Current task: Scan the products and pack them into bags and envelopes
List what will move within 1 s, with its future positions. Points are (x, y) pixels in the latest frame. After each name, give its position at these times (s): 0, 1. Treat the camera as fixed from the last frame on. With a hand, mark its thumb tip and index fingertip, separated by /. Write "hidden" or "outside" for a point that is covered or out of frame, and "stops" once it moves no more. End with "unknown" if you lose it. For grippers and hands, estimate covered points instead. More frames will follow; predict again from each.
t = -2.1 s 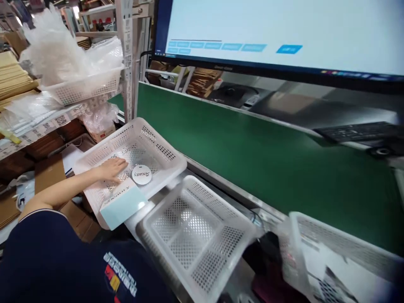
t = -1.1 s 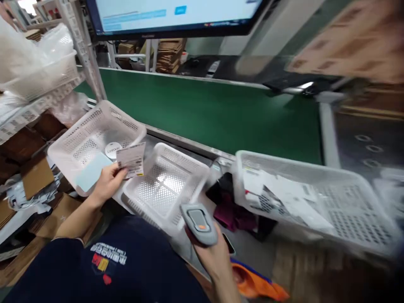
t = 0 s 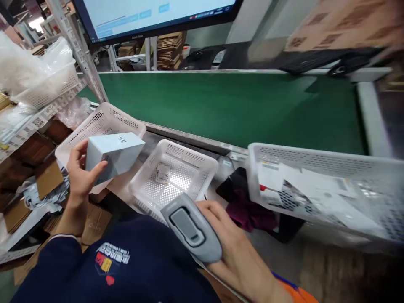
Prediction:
gray barcode scanner: (191, 227) (180, 211)
light blue box: (114, 155) (165, 171)
left hand: (107, 159)/(90, 141) (118, 141)/(120, 134)
right hand: (198, 234)/(182, 205) (193, 220)/(177, 191)

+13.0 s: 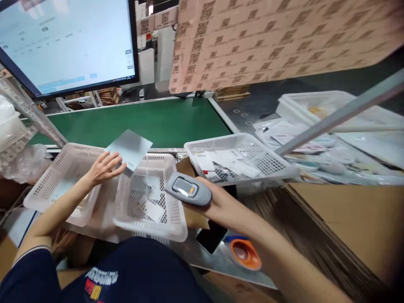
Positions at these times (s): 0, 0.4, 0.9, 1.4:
gray barcode scanner: (188, 189) (172, 189) (198, 204) (179, 198)
light blue box: (129, 150) (150, 168) (141, 175) (141, 175)
beige box: (82, 203) (82, 203) (83, 182) (108, 178)
left hand: (115, 167)/(124, 165) (130, 182)/(136, 186) (81, 191)/(75, 178) (95, 196)/(102, 196)
right hand: (181, 198)/(181, 191) (175, 203)/(170, 193) (194, 211)/(189, 203) (174, 206)/(180, 207)

